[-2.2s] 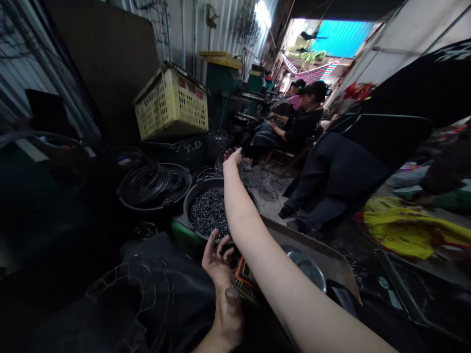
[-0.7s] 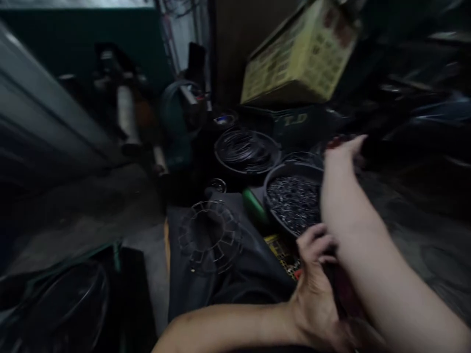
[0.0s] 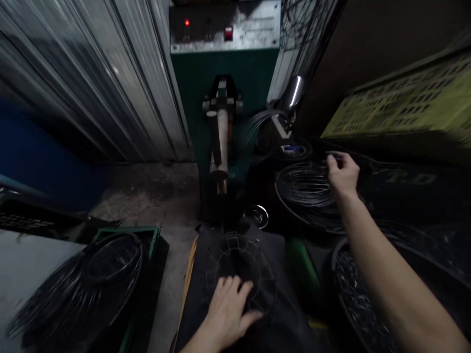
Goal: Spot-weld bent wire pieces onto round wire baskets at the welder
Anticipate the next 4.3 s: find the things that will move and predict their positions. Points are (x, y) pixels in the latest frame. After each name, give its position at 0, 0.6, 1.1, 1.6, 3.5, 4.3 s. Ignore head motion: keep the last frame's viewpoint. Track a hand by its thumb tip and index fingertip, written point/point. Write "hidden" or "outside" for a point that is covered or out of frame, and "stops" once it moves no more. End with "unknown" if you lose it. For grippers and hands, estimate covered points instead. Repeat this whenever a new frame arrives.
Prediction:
round wire basket frame: (240, 275) (234, 265) (232, 271) (221, 282) (237, 270) (241, 267)
large wire ring: hidden hidden (271, 145) (293, 264) (229, 278) (243, 265)
left hand: (259, 312)/(252, 282) (247, 298)/(231, 288) (241, 302)/(225, 291) (174, 250)/(202, 240) (225, 250)/(223, 241) (204, 269)/(204, 250)
right hand: (328, 157)/(327, 154) (260, 124)/(271, 123) (291, 126)/(280, 128) (278, 220)/(274, 218) (284, 273)/(279, 264) (274, 307)/(274, 273)

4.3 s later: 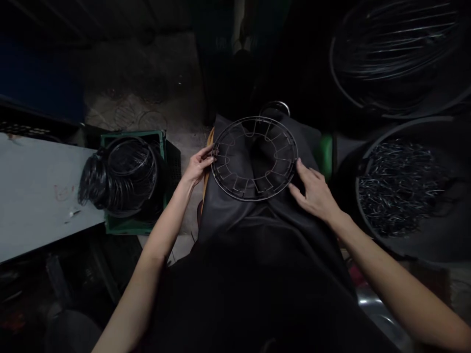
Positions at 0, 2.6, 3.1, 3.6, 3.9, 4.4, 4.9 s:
round wire basket frame: (255, 159) (254, 167) (254, 167) (254, 167) (254, 167) (254, 167) (256, 170)
large wire ring: (255, 159) (254, 168) (254, 168) (254, 168) (254, 168) (254, 168) (256, 171)
round wire grate with parallel bars: hidden hidden hidden (250, 131) (275, 168) (255, 160) (253, 163)
left hand: (217, 160)/(215, 145) (101, 180)/(92, 176) unknown

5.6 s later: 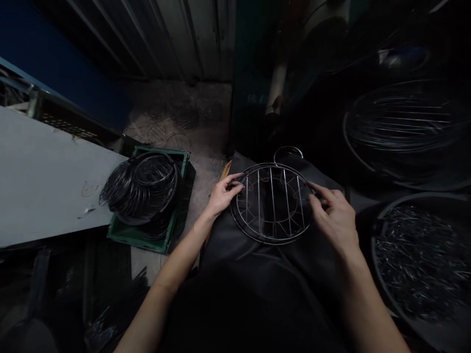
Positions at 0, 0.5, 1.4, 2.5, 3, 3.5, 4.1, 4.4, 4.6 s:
round wire basket frame: (272, 205) (276, 201) (267, 184) (267, 183) (266, 183) (268, 167) (265, 182) (271, 181) (271, 181)
large wire ring: (272, 205) (276, 201) (265, 191) (264, 192) (263, 191) (266, 174) (264, 189) (269, 188) (269, 188)
round wire grate with parallel bars: (272, 202) (273, 199) (274, 195) (282, 194) (279, 194) (282, 173) (274, 189) (280, 186) (279, 186)
small bent wire piece: hidden hidden hidden hidden (315, 215) (310, 180) (305, 178) (290, 175) (286, 173)
left hand: (243, 186)/(242, 173) (242, 190)/(241, 176) (256, 193)/(248, 156) (272, 189)/(291, 160) (269, 183)/(293, 165) (260, 169)/(274, 144) (255, 193)/(249, 160) (274, 184)/(281, 157) (274, 182)/(281, 159)
right hand: (310, 195)/(307, 183) (302, 199)/(305, 184) (296, 201)/(303, 177) unknown

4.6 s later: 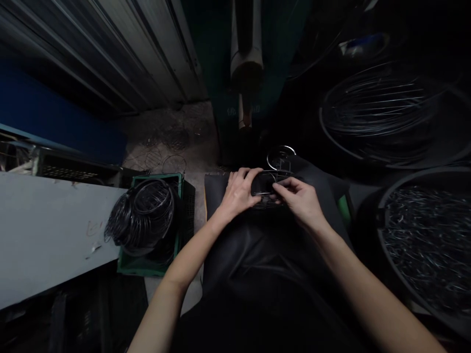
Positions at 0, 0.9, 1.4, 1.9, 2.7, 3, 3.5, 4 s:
round wire basket frame: (265, 188) (249, 155) (246, 146) (247, 144) (247, 137) (249, 134) stops
large wire ring: (265, 195) (249, 159) (247, 150) (248, 148) (247, 141) (250, 138) stops
round wire grate with parallel bars: (265, 197) (249, 160) (247, 152) (248, 150) (248, 143) (250, 140) stops
small bent wire piece: (268, 183) (252, 156) (248, 147) (249, 146) (250, 142) (251, 141) stops
left hand: (260, 194)/(261, 171) (243, 168)/(240, 148) (240, 159)/(236, 140) (242, 157)/(237, 137) (243, 151)/(237, 135) (243, 151)/(238, 135) (245, 149)/(239, 134) (244, 147)/(238, 131)
right hand: (271, 184)/(275, 188) (251, 161)/(252, 161) (250, 153)/(250, 151) (252, 152)/(252, 149) (252, 147)/(252, 145) (252, 147)/(252, 145) stops

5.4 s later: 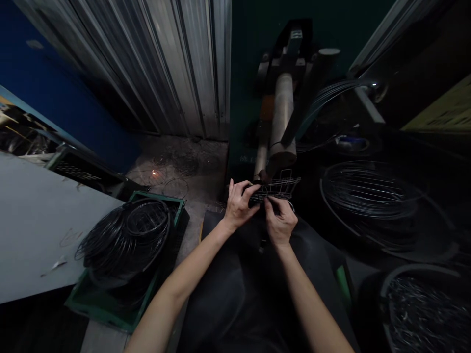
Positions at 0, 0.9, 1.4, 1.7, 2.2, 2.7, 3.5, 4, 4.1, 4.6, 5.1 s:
round wire basket frame: (268, 192) (268, 189) (266, 190) (264, 190) (262, 189) (270, 191) (266, 205) (270, 205) (271, 208) (269, 203) (267, 206)
large wire ring: (268, 196) (268, 193) (266, 194) (264, 194) (262, 193) (268, 195) (265, 216) (270, 212) (271, 214) (270, 208) (268, 208)
round wire grate with parallel bars: (268, 197) (268, 195) (266, 196) (264, 196) (262, 195) (268, 196) (265, 220) (271, 214) (271, 216) (270, 210) (269, 210)
left hand: (258, 201)/(258, 186) (258, 200)/(258, 184) (257, 200)/(258, 184) (257, 199)/(258, 184) (254, 199)/(257, 184) (256, 198)/(256, 182) (258, 200)/(248, 169) (262, 189)/(251, 162) (262, 188)/(251, 162) (261, 187)/(251, 158) (264, 187)/(254, 166)
right hand: (267, 200)/(266, 198) (266, 199)/(266, 198) (266, 199)/(265, 198) (267, 200)/(266, 197) (265, 199)/(262, 199) (278, 199)/(276, 194) (279, 185)/(281, 181) (278, 177)/(282, 183) (278, 177)/(282, 183) (285, 167)/(288, 159) (268, 175)/(269, 177)

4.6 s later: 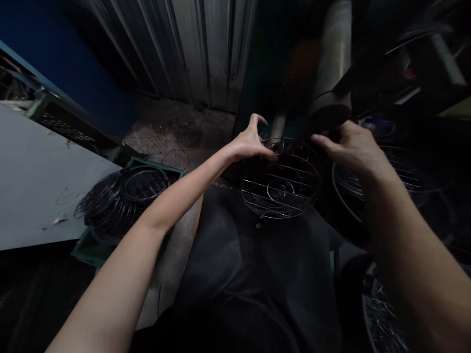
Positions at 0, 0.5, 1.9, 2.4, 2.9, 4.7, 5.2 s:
right hand: (307, 139)/(311, 130) (285, 147)/(285, 149) (287, 148)/(286, 149) (289, 147)/(286, 148) (284, 147)/(287, 149) (378, 293)/(384, 295) (441, 321)/(425, 313)

